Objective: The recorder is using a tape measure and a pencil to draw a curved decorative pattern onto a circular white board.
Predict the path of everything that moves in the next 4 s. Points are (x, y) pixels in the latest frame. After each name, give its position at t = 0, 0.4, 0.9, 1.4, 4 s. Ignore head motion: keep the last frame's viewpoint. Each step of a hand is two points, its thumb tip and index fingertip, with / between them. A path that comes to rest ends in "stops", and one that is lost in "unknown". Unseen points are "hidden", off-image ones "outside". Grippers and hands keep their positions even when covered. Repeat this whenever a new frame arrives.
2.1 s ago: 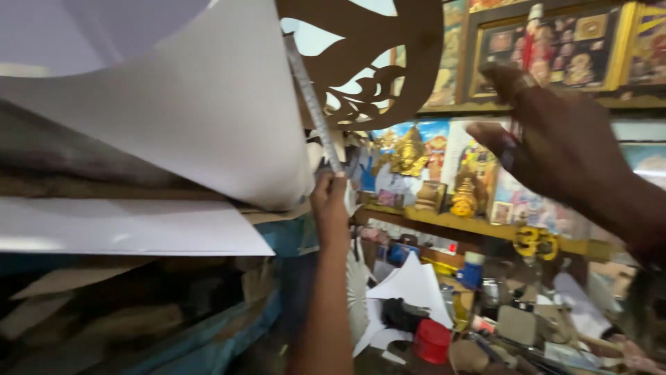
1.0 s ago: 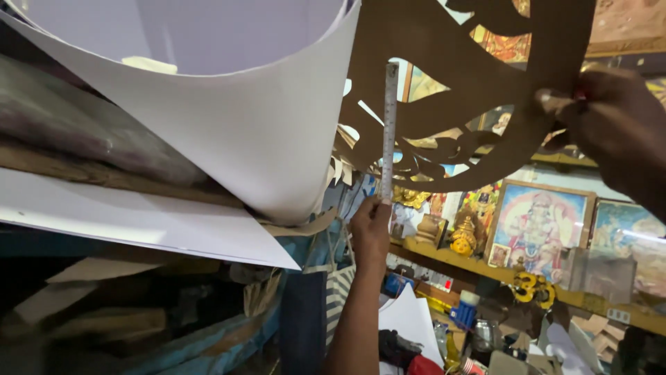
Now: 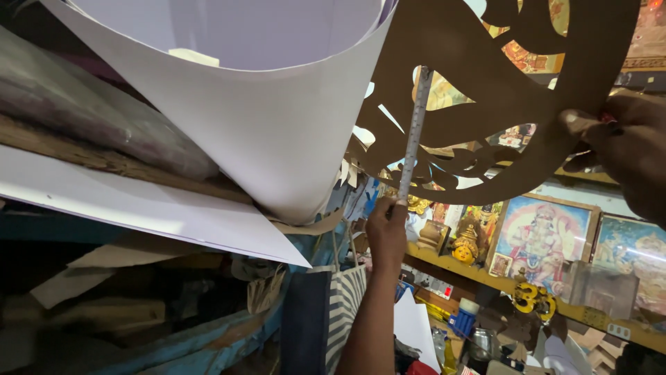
blue tape measure: (406, 183) (404, 181) (406, 183) (408, 185) outside
left hand: (403, 204)/(403, 211) (402, 201)/(403, 207) (403, 203)/(405, 213) (406, 204)/(408, 213) outside
right hand: (570, 111)/(554, 122) (560, 120)/(545, 134) (555, 119)/(544, 134) (556, 124)/(547, 137) unknown

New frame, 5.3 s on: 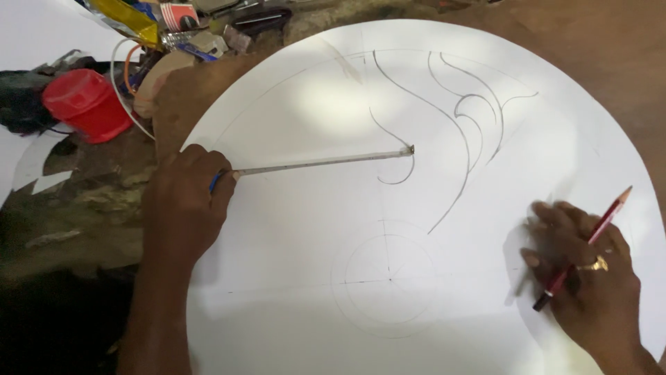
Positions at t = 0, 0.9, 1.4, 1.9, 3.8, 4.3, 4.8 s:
blue tape measure: (237, 173) (242, 172) (241, 172) (243, 175) hidden hidden outside
red pencil: (583, 248) (594, 272) (597, 271) (601, 268) outside (637, 162) outside
circular white board: (401, 260) (401, 260) (401, 260) (401, 260) (333, 156) (435, 107) (387, 151)
right hand: (532, 252)/(539, 221) (547, 278)/(550, 254) (548, 276)/(553, 253) (550, 273)/(556, 246) outside outside outside/(646, 310)

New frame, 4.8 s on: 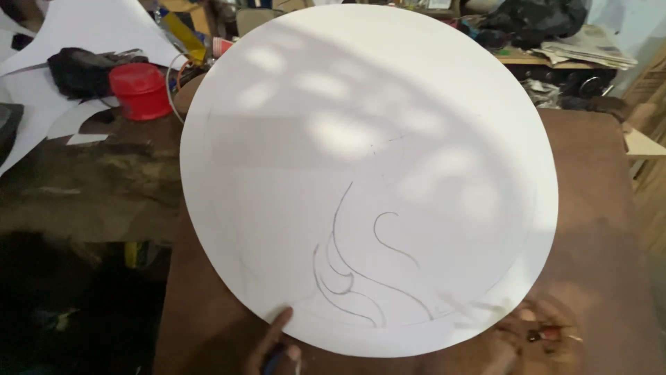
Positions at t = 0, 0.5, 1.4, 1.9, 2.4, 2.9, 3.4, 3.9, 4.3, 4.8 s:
blue tape measure: (275, 361) (247, 358) (320, 320) (310, 322) (335, 335) (322, 321) (294, 281) (306, 276) stops
red pencil: (543, 334) (492, 345) (428, 337) (410, 311) (378, 314) (390, 303) (441, 292) (468, 322) (458, 322) (452, 323)
circular white board: (371, 167) (373, 181) (371, 198) stops
left hand: (289, 349)/(283, 324) (261, 335)/(261, 313) (339, 313)/(321, 276) (342, 326)/(311, 285) (363, 346)/(342, 299) (342, 332)/(321, 294) (285, 288)/(274, 285) (300, 283)/(289, 280) (302, 285)/(293, 283) (307, 283)/(295, 283)
right hand: (534, 312)/(522, 304) (457, 345)/(468, 327) outside/(401, 350) (368, 346)/(379, 314) (353, 331)/(355, 317) (362, 327)/(366, 316) (415, 299)/(417, 282) (435, 320)/(445, 306) (426, 321)/(435, 311) (418, 323)/(425, 319)

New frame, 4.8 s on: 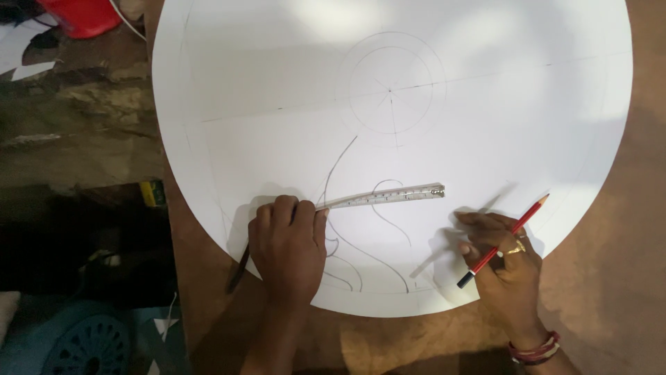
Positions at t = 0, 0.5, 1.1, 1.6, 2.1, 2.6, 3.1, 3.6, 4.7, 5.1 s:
blue tape measure: (328, 205) (328, 207) (328, 207) (328, 209) (329, 210) (328, 212) (325, 211) (327, 210) (328, 212) (294, 173)
red pencil: (504, 241) (544, 254) (483, 266) (450, 232) (449, 231) (447, 229) (460, 264) (453, 240) (441, 233) (453, 259)
left hand: (325, 212)/(311, 213) (327, 215)/(314, 215) (326, 212)/(313, 215) (326, 214)/(312, 215) (325, 215)/(312, 216) (324, 218)/(311, 217) (323, 218)/(311, 219) (326, 217)/(314, 217) (327, 219)/(314, 218) (293, 180)/(280, 181)
right hand: (459, 243)/(469, 238) (514, 252)/(502, 228) (440, 276)/(452, 269) (417, 250)/(429, 235) (415, 248)/(428, 234) (414, 248)/(425, 233) (436, 268)/(425, 229) (428, 235)/(418, 226) (418, 228)/(412, 217) (426, 264)/(419, 242)

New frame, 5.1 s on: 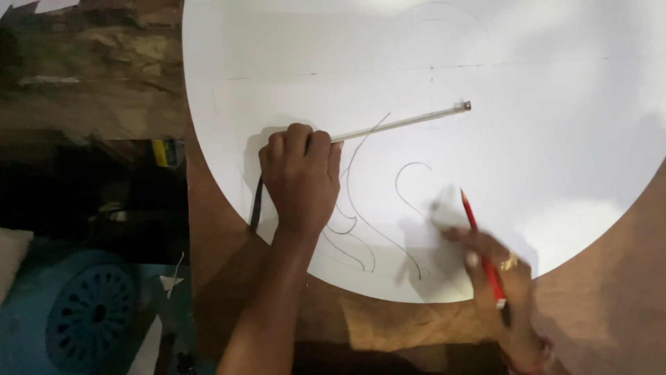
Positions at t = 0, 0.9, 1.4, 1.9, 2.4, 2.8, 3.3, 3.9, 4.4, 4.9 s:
blue tape measure: (341, 139) (327, 128) (319, 126) stops
red pencil: (485, 255) (449, 268) (538, 181) (530, 183) (527, 179) (521, 173) (504, 172) (508, 180) (527, 181) (515, 172)
circular white board: (433, 80) (447, 52) (454, 48) stops
left hand: (338, 146)/(326, 144) (328, 134)/(317, 134) (323, 125)/(310, 130) (321, 124)/(309, 131) (324, 125)/(311, 131) stops
right hand: (456, 255)/(452, 233) (433, 267)/(429, 236) (511, 168)/(505, 158) (501, 171)/(500, 162) (500, 167)/(499, 158) (493, 162)/(492, 153) (476, 164)/(474, 154) (479, 171)/(475, 161) (499, 170)/(499, 162) (487, 162)/(487, 154)

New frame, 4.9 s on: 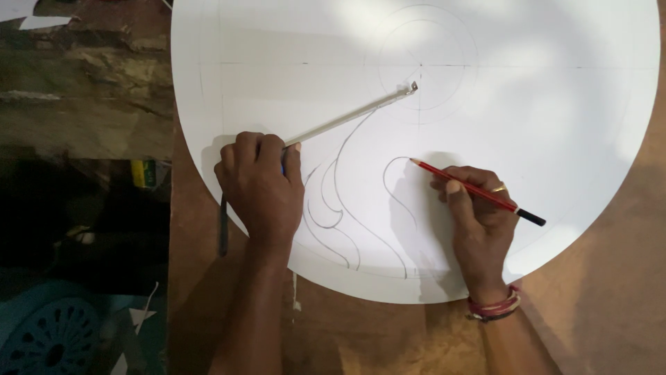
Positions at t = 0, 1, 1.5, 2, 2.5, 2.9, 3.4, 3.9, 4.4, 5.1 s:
blue tape measure: (292, 146) (293, 147) (292, 145) (292, 144) (292, 143) (294, 142) (292, 138) (239, 175) (236, 145) (265, 19)
red pencil: (477, 191) (459, 196) (459, 204) (463, 213) (474, 226) (481, 233) (491, 248) (486, 296) (461, 284) (450, 261)
circular white board: (419, 79) (419, 79) (419, 79) (419, 79) (419, 79) (419, 79) (419, 79) (470, 54) (495, 53) (474, 100)
left hand: (295, 147)/(282, 150) (296, 147)/(282, 151) (296, 146)/(282, 150) (297, 146)/(282, 148) (296, 145)/(282, 147) (298, 144)/(282, 145) (295, 138)/(281, 140) (255, 166)/(242, 170) (248, 135)/(234, 127) (263, 25)/(243, 4)
right hand: (452, 181)/(451, 174) (436, 190)/(431, 180) (433, 197)/(429, 188) (438, 207)/(434, 197) (449, 218)/(446, 209) (456, 225)/(455, 214) (463, 240)/(461, 230) (457, 305)/(468, 284) (449, 293)/(440, 266) (427, 257)/(416, 237)

